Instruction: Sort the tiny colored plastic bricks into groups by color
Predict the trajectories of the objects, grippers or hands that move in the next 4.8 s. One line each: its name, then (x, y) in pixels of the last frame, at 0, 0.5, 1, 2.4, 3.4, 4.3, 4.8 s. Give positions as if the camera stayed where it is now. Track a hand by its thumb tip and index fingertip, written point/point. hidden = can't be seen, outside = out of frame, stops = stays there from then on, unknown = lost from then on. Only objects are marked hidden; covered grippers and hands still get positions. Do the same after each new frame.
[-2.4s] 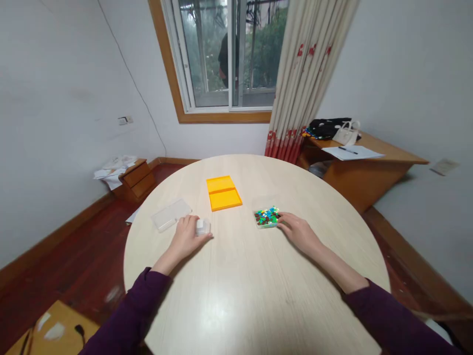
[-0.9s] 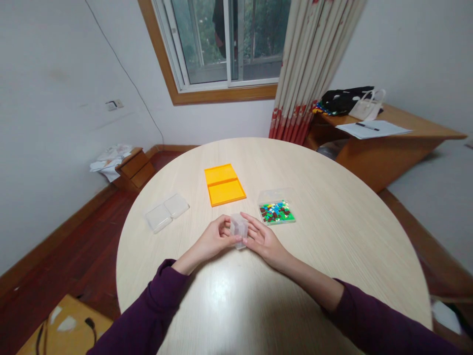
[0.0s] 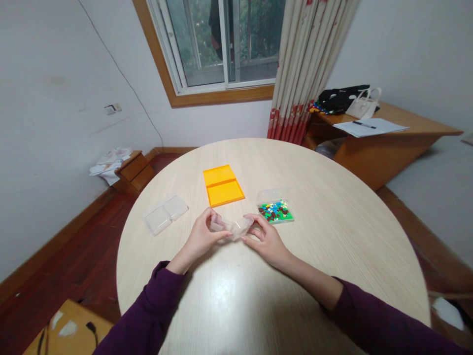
small clear plastic box: (232, 227) (231, 230) (229, 235) (284, 179) stops
clear rectangular plastic box: (175, 207) (175, 207) (180, 206) (186, 201) (238, 237) (233, 256) (228, 234)
left hand: (233, 231)/(217, 223) (216, 224)/(221, 217) (184, 211)/(174, 200) (193, 206)/(181, 194) (245, 259)/(241, 227) (232, 276)/(226, 241) (220, 234)/(202, 221)
right hand: (240, 238)/(243, 221) (247, 239)/(242, 243) (243, 244)/(235, 245) (289, 179)/(286, 173) (236, 255)/(243, 223) (234, 276)/(233, 236) (241, 245)/(240, 234)

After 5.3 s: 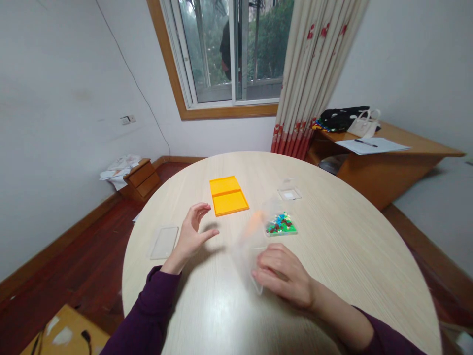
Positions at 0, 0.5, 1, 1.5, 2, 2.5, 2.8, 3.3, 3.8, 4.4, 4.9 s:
clear rectangular plastic box: (251, 248) (339, 185) (319, 201) (324, 201) stops
clear rectangular plastic box: (165, 243) (165, 243) (164, 242) (222, 244) (243, 253) (243, 253) (242, 257) (240, 258) (233, 239) (231, 238) (203, 230)
left hand: (218, 230)/(206, 208) (176, 220)/(165, 209) (173, 232)/(164, 222) (225, 247)/(222, 213) (242, 274)/(243, 237) (243, 276)/(243, 239) (240, 284)/(243, 246) (240, 279)/(238, 238) (229, 238)/(213, 235) (221, 243)/(218, 215) (192, 216)/(185, 202)
right hand: (260, 270)/(247, 277) (329, 200)/(319, 193) (320, 206)/(316, 197) (240, 255)/(240, 227) (234, 271)/(236, 240) (234, 273)/(234, 240) (236, 282)/(232, 244) (236, 278)/(234, 245) (246, 250)/(248, 237) (250, 249)/(244, 250) (283, 218)/(285, 222)

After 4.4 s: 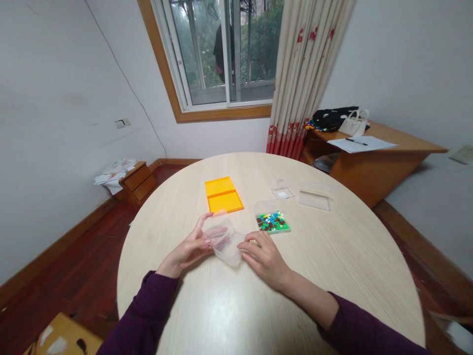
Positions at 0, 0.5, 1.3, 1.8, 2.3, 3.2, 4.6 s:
clear rectangular plastic box: (224, 238) (197, 231) (191, 217) (200, 216) stops
clear hinged plastic case: (272, 219) (271, 219) (270, 218) (261, 215) (253, 223) (255, 224) (243, 229)
pile of tiny colored bricks: (272, 222) (270, 222) (270, 221) (261, 219) (253, 223) (253, 225) (245, 234)
left hand: (214, 243)/(213, 216) (186, 217)/(179, 203) (178, 209)/(160, 199) (221, 227)/(222, 221) (237, 231)/(231, 217) (206, 247)/(195, 234) (238, 233)/(229, 218)
right hand: (243, 247)/(238, 249) (275, 216)/(277, 220) (278, 211)/(274, 209) (272, 215)/(267, 207) (266, 223)/(257, 214) (268, 225)/(259, 215) (264, 234)/(250, 231)

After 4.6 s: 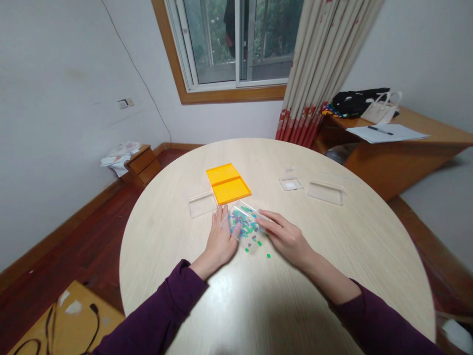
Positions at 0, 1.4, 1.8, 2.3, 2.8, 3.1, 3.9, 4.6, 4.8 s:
clear rectangular plastic box: (201, 203) (201, 203) (201, 203) (201, 203) (201, 203) (201, 203) (201, 203) (205, 197) (206, 192)
clear hinged plastic case: (245, 220) (244, 236) (256, 230) (259, 225) (249, 226) (163, 187) (162, 205) stops
orange hinged plastic case: (228, 183) (228, 183) (228, 183) (228, 183) (228, 183) (228, 183) (228, 183) (229, 182) (235, 178)
left hand: (240, 223)/(232, 207) (247, 238)/(233, 202) (239, 220)/(243, 220) (244, 224)/(243, 215) (235, 219)/(231, 217) (155, 192)/(157, 192) (150, 211)/(148, 213) (201, 210)/(208, 209) (202, 202)/(209, 199)
right hand: (267, 227)/(253, 222) (272, 239)/(259, 233) (273, 218)/(265, 216) (271, 212)/(265, 217) (271, 216)/(262, 209) (273, 211)/(267, 210) (270, 211)/(264, 212) (245, 195)/(244, 197) (249, 193)/(248, 195)

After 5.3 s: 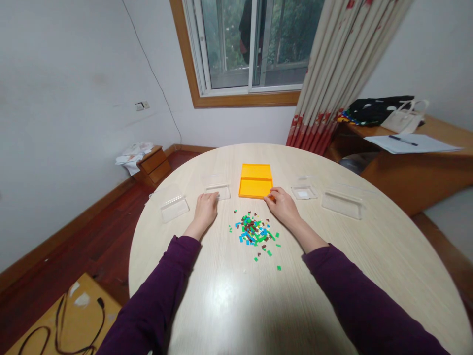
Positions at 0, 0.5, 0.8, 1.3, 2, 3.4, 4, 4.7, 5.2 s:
small clear plastic box: (303, 189) (303, 188) (300, 189) (297, 187) (297, 187) (293, 186) (291, 188) stops
clear rectangular plastic box: (342, 203) (342, 203) (342, 203) (342, 201) (331, 192) (321, 196) stops
left hand: (212, 201)/(219, 194) (217, 201)/(221, 196) (218, 201)/(223, 198) (216, 202)/(220, 199) (216, 201)/(220, 200) (216, 201)/(220, 201) (215, 201)/(220, 201) (234, 211)/(241, 203) (244, 223)/(250, 210)
right hand: (266, 197)/(265, 199) (299, 200)/(294, 191) (295, 199)/(291, 192) (323, 204)/(322, 196) (323, 197)/(332, 183) (306, 192)/(302, 181) (303, 194)/(300, 184) (237, 297)/(229, 252) (241, 246)/(246, 218)

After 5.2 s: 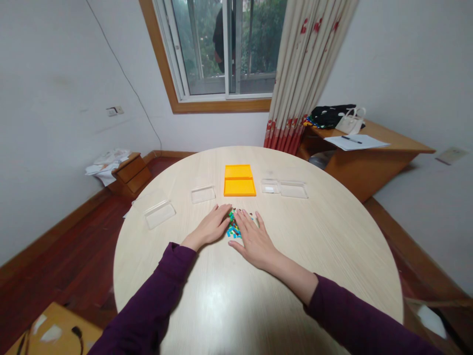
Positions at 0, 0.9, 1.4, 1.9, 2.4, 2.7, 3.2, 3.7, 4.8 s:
pile of tiny colored bricks: (236, 225) (245, 228) (244, 233) (245, 232) (245, 232) (241, 232) stops
left hand: (230, 219)/(234, 207) (241, 237)/(239, 220) (234, 231)/(239, 233) (231, 226)/(236, 230) (229, 225)/(232, 228) (216, 216)/(220, 219) (216, 209)/(222, 211) (227, 218)/(231, 222) (215, 224)/(227, 223)
right hand: (229, 240)/(232, 214) (251, 234)/(247, 216) (252, 233)/(246, 229) (258, 224)/(253, 225) (265, 223)/(257, 227) (276, 217)/(268, 221) (256, 205)/(246, 207) (254, 212)/(245, 216) (246, 215)/(235, 209)

